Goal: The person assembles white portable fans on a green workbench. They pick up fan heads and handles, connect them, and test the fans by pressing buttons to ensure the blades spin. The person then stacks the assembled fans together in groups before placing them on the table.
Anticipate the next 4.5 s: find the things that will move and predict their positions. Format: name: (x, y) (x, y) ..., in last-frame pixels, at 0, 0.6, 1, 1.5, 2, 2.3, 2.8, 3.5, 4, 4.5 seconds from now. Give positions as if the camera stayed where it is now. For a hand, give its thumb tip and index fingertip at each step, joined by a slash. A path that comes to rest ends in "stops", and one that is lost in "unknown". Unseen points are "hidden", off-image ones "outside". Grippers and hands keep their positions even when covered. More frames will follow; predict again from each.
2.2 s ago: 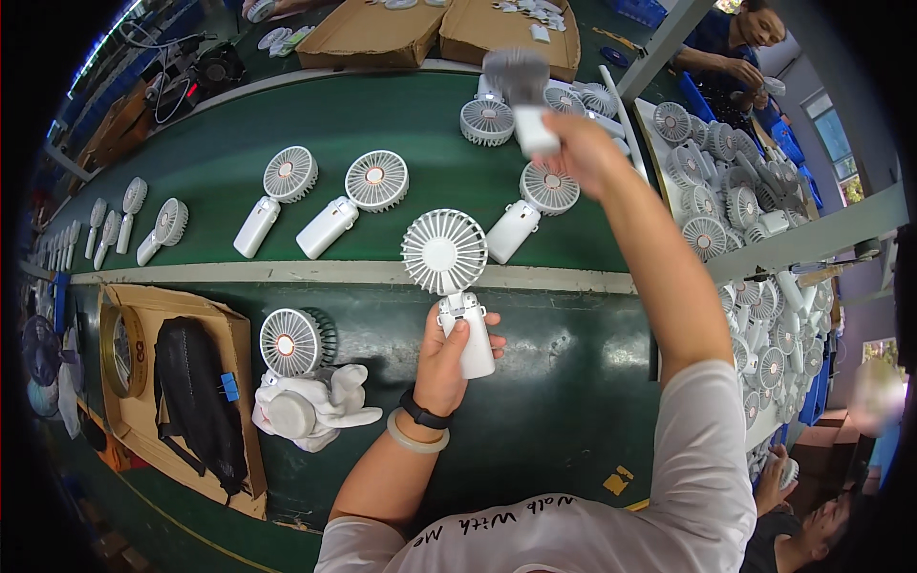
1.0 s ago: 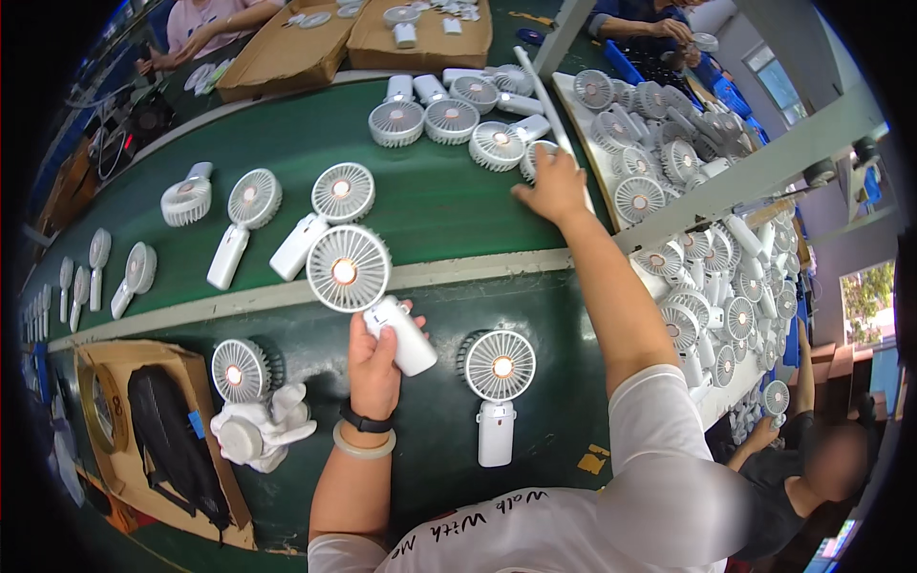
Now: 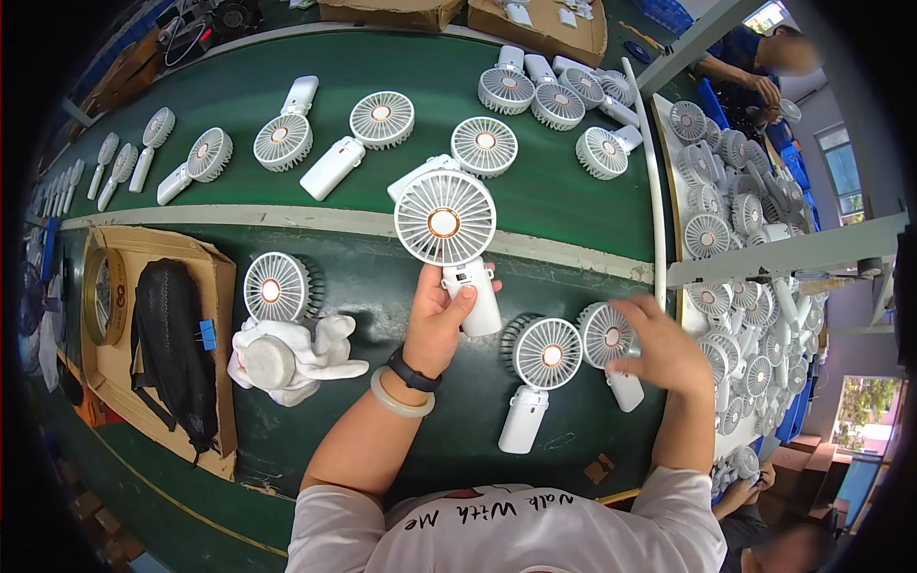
white portable fan: (453, 246) (444, 236) (438, 248) (429, 252) (434, 254) (438, 255) (415, 260) (438, 262) stops
white portable fan: (610, 351) (626, 339) stops
white portable fan: (461, 155) (501, 146) (601, 216) (555, 212) (544, 223) (541, 222) (437, 213) (494, 238) stops
white portable fan: (362, 138) (362, 138) (362, 138) (362, 138) (362, 138) (362, 138) (495, 148) (606, 243) (586, 236) (578, 238)
left hand: (474, 287)/(466, 249) (492, 299)/(461, 251) (493, 314)/(485, 296) (483, 319)/(476, 262) (484, 323)/(478, 260) (487, 323)/(485, 257) (481, 313)/(463, 253) (475, 340)/(482, 272) (460, 342)/(489, 263) (484, 349)/(482, 265)
right hand: (614, 357)/(619, 294) (521, 196)/(532, 167) (591, 290)/(543, 226) (541, 261)/(539, 224) (535, 271)/(536, 229) (526, 281)/(524, 238) (457, 204)/(459, 167) (628, 272)/(556, 250) (554, 278)/(552, 243) (544, 280)/(552, 243)

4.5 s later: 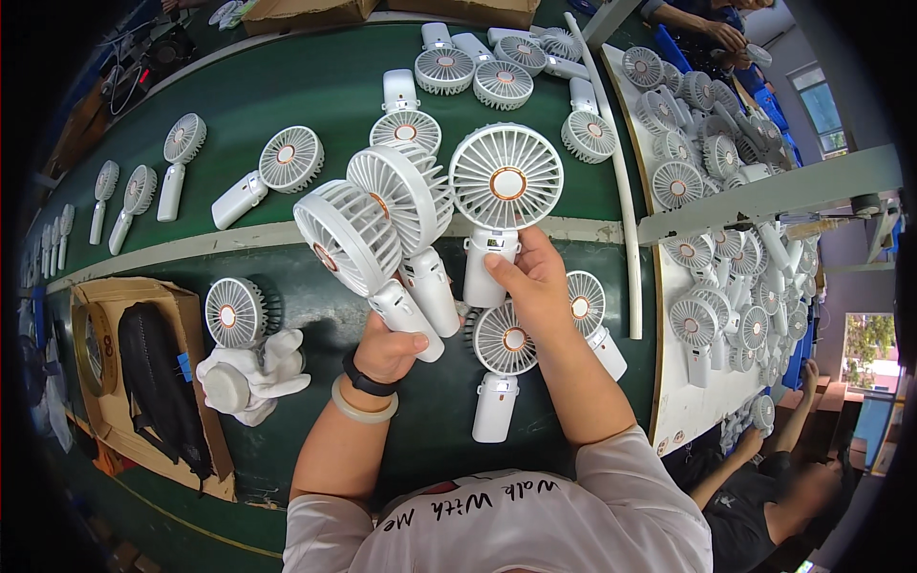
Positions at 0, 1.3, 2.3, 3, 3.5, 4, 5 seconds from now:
white portable fan: (367, 268) (623, 247) (696, 384) (713, 328) (729, 341) (729, 341) hidden
white portable fan: (411, 229) (659, 274) (680, 414) (710, 357) (723, 368) (723, 368) hidden
white portable fan: (502, 209) (716, 320) (667, 446) (707, 385) (718, 392) (718, 392) hidden
white portable fan: (272, 172) (327, 160) (676, 341) (674, 377) (570, 341) (427, 218) (455, 234)
white portable fan: (404, 120) (404, 120) (404, 120) (404, 120) (404, 120) (519, 141) (584, 161)
left hand: (429, 342)/(421, 254) (290, 193)/(272, 166) (538, 339)/(575, 320) (533, 360)/(564, 324) (511, 347)/(502, 297) (436, 272)/(420, 233) (431, 271)/(420, 230)
right hand: (487, 258)/(491, 217) (692, 322)/(617, 252) (651, 456)/(700, 414) (709, 379)/(734, 345) (683, 383)/(694, 371) (528, 152)/(525, 134) (688, 276)/(736, 226)

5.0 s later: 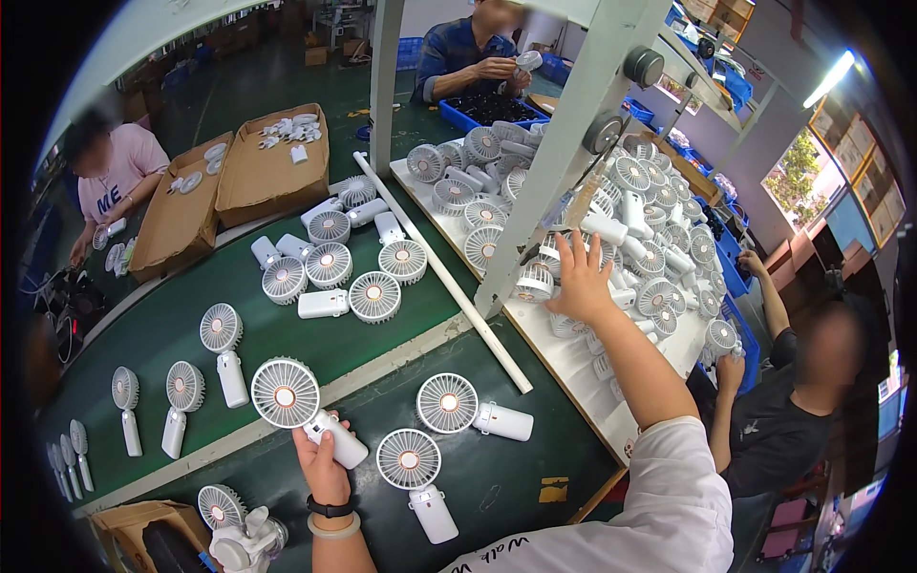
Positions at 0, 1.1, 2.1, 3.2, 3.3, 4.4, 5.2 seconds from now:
white portable fan: (304, 408) (304, 409) (317, 405) (292, 409) (292, 410) (270, 425) (262, 434)
white portable fan: (223, 348) (223, 348) (223, 348) (276, 341) (276, 344) (267, 371) (246, 410)
white portable fan: (182, 403) (182, 403) (182, 403) (182, 403) (182, 403) (182, 403) (261, 340)
left hand: (328, 432)/(308, 406) (329, 431)/(309, 408) (343, 428)/(326, 403) (317, 427)/(301, 403) (317, 427)/(300, 403) (320, 446)/(294, 393) (317, 470)/(298, 409)
right hand: (549, 307)/(560, 237) (527, 275)/(552, 225) (556, 268)/(561, 234) (325, 351)/(319, 333) (327, 353)/(321, 335) (319, 391)/(303, 369) (313, 355)/(308, 318)

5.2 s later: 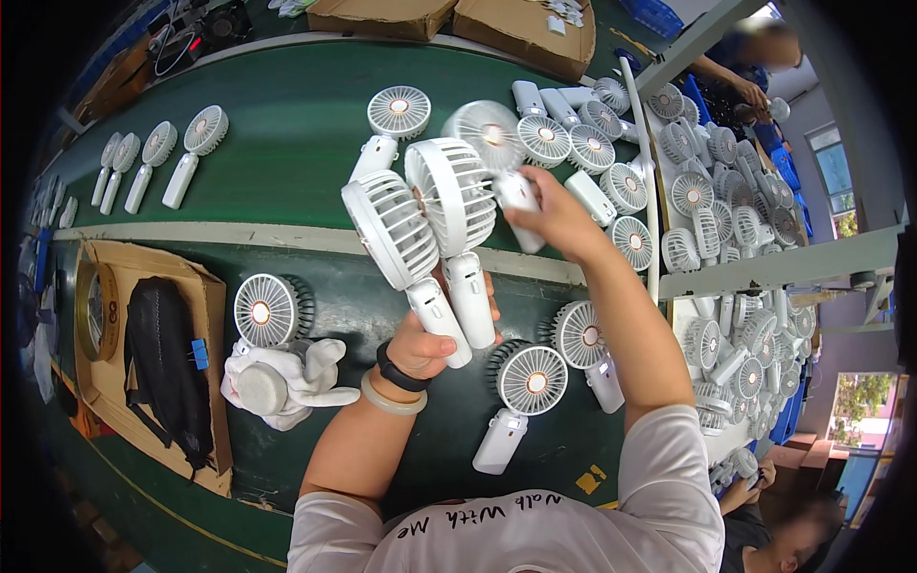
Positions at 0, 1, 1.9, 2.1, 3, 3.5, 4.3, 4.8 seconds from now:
white portable fan: (407, 262) (418, 269) (381, 265) (415, 244) (414, 258) (401, 277) (381, 295) (399, 278)
white portable fan: (458, 233) (470, 238) (405, 239) (448, 256) (470, 250) (445, 245) (435, 265) (452, 257)
white portable fan: (497, 165) (538, 206) (487, 215) (552, 105) (530, 11) stops
white portable fan: (390, 130) (390, 130) (390, 130) (390, 130) (571, 208) (554, 221) (483, 229) (495, 224)
left hand: (457, 346)/(470, 261) (474, 352)/(481, 271) (461, 310)/(443, 253) (463, 306)/(436, 244) (447, 337)/(470, 260) (473, 343)/(466, 260) (446, 371)/(474, 283) (456, 360)/(477, 273)
right hand: (504, 215)/(515, 176) (524, 259)/(526, 217) (524, 277)/(518, 276) (579, 129)/(560, 138) (548, 248)/(547, 220) (534, 275)/(533, 230) (500, 326)/(501, 243) (601, 261)/(626, 220)

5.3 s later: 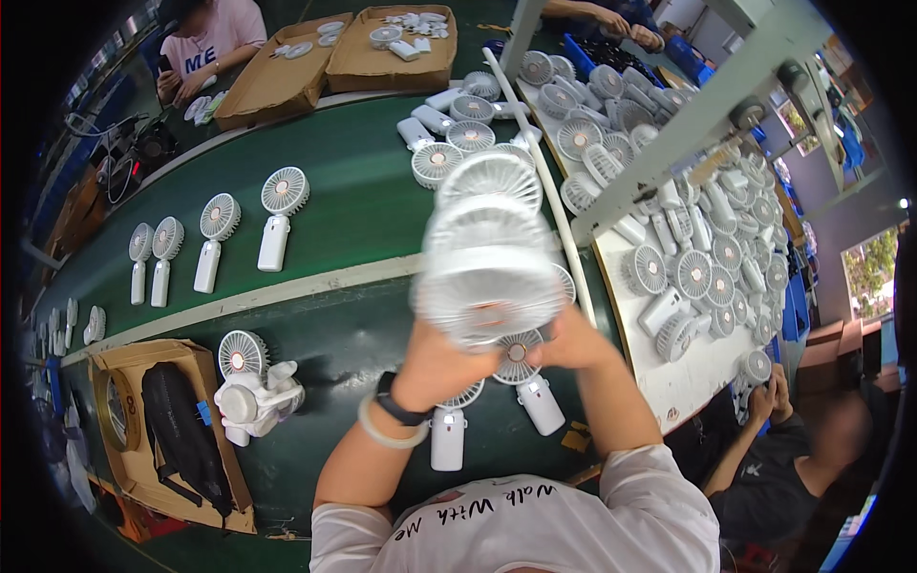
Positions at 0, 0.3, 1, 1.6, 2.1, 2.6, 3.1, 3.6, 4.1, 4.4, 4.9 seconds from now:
white portable fan: (484, 304) (601, 310) (622, 330) (579, 360) (534, 409) (472, 432) (691, 347) (707, 333) hidden hidden hidden
white portable fan: (487, 241) (555, 289) (576, 298) (484, 373) (493, 463) (480, 471) (653, 349) (666, 337) hidden hidden hidden
white portable fan: (490, 186) (559, 273) (605, 268) (533, 270) (484, 268) (378, 299) (276, 271) (191, 352) (325, 342) (351, 205) (277, 143)
white portable fan: (559, 284) (520, 282) stops
white portable fan: (215, 236) (215, 236) (215, 236) (215, 236) (215, 236) (215, 236) (215, 236) (215, 236) (215, 236) (358, 200) (375, 203)
left hand: (497, 356)/(483, 277) (532, 402)/(516, 324) (548, 352)/(540, 300) (491, 314)/(507, 307) (475, 297)/(498, 316) (400, 359)/(422, 314) (296, 302)/(316, 274) (227, 415)/(239, 372) (422, 377)/(421, 347) (357, 253)/(349, 243) (340, 243)/(366, 224)
right hand: (513, 356)/(521, 257) (627, 325)/(531, 273) (633, 348)/(568, 281) (559, 391)/(547, 348) (542, 456)/(500, 411) (506, 464)/(464, 442) (688, 355)/(688, 337) (696, 346)/(718, 337) (454, 336)/(428, 198) (392, 188)/(392, 156) (388, 106)/(397, 97)

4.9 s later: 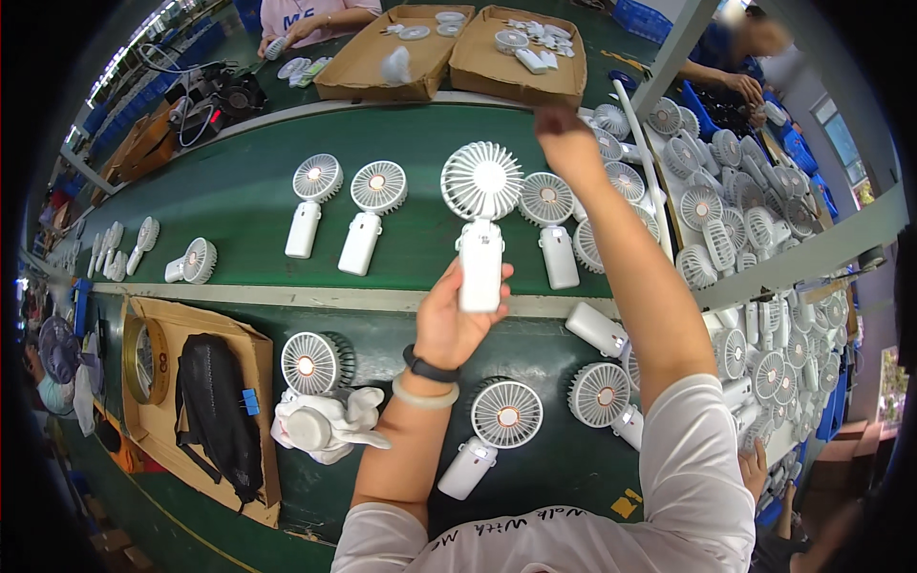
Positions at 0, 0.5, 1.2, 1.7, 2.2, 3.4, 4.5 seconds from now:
white portable fan: (430, 131) (359, 65) stops
white portable fan: (552, 222) (554, 222) (499, 204) (536, 252) (544, 249) (484, 294) hidden
white portable fan: (481, 215) (469, 278) (436, 274) (432, 274) (443, 287) (435, 311) (602, 279)
white portable fan: hidden (601, 248) (601, 248) (601, 248) (601, 248) (602, 458) (610, 475)
left hand: (457, 264)/(488, 249) (498, 323)/(488, 277) (477, 307)/(463, 273) (496, 320)/(471, 284) (505, 350)/(492, 269) (444, 360)/(508, 289) (561, 322)/(556, 275)
right hand: (533, 121)/(542, 113) (545, 282)/(559, 237) (551, 273)/(522, 218) (548, 297)/(545, 258) (535, 295)/(541, 252) (648, 491)/(631, 429) (594, 178)/(609, 163)

